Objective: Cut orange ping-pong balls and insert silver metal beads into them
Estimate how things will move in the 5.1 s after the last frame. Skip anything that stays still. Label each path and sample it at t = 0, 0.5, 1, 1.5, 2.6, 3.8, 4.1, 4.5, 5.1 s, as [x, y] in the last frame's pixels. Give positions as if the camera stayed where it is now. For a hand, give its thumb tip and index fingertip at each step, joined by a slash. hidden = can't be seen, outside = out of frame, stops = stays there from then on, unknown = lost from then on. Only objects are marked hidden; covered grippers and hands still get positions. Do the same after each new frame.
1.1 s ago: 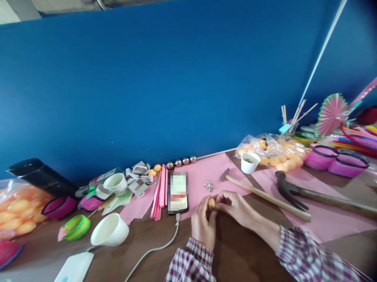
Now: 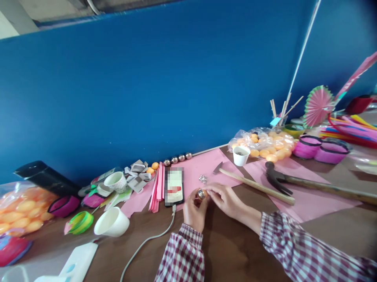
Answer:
left hand: [209, 197]/[205, 190] [205, 193]/[199, 188] [206, 194]/[201, 188] [207, 195]/[201, 188] [207, 195]/[198, 185] [208, 198]/[202, 185] stops
right hand: [211, 192]/[202, 189] [217, 185]/[205, 177] [216, 185]/[207, 182] [217, 184]/[209, 182] [213, 187]/[213, 191] [208, 193]/[208, 196] stops

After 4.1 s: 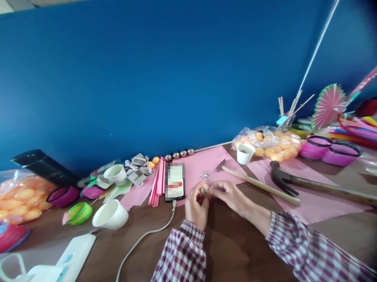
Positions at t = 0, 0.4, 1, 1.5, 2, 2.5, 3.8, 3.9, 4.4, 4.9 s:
right hand: [210, 191]/[211, 193] [210, 191]/[210, 195] [211, 191]/[209, 195] [209, 192]/[211, 197] [211, 194]/[212, 193] [210, 195]/[212, 190] [211, 192]/[210, 189] [211, 192]/[209, 189] [210, 194]/[207, 189] [232, 177]/[227, 168]

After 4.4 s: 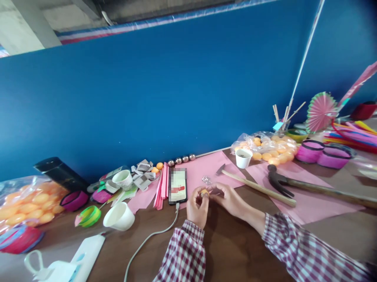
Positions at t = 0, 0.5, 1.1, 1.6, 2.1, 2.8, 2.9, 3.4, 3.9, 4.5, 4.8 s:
orange ball with silver studs: [204, 193] [199, 191] [199, 191] [200, 196] [197, 199] [199, 200] stops
small hammer with light wooden handle: [255, 185] [255, 185] [256, 186] [258, 192] [257, 198] [253, 196] [252, 197] [250, 201] [249, 203] stops
left hand: [207, 192]/[206, 187] [206, 193]/[198, 184] [206, 194]/[198, 185] [208, 198]/[202, 190] [205, 202]/[197, 192] [206, 202]/[201, 192] [207, 203]/[200, 192] [207, 203]/[203, 197] stops
right hand: [210, 196]/[208, 191] [230, 180]/[226, 172] [244, 182]/[239, 177] [249, 185]/[240, 181] [244, 192]/[235, 185] [238, 195]/[236, 189] [237, 196]/[236, 190] [235, 199]/[233, 194] [233, 202]/[230, 194] stops

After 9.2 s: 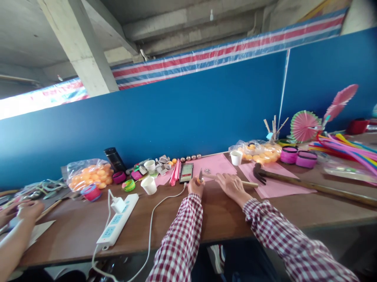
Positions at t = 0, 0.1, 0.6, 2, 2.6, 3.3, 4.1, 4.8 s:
small hammer with light wooden handle: [227, 180] [228, 179] [228, 179] [228, 179] [229, 179] [247, 174] [249, 178] [248, 179]
right hand: [218, 179]/[219, 176] [219, 179]/[219, 175] [218, 180]/[219, 176] [218, 179]/[218, 175] [219, 178]/[219, 174] [239, 171]/[235, 167] [240, 172]/[237, 170] [208, 173]/[205, 173]

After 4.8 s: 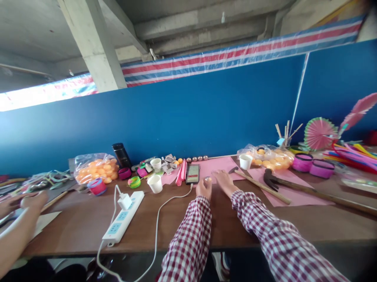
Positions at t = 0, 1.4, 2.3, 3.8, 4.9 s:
right hand: [216, 175]/[213, 175] [225, 175]/[221, 173] [222, 180]/[218, 180] [218, 182]/[216, 181] [218, 182]/[215, 182]

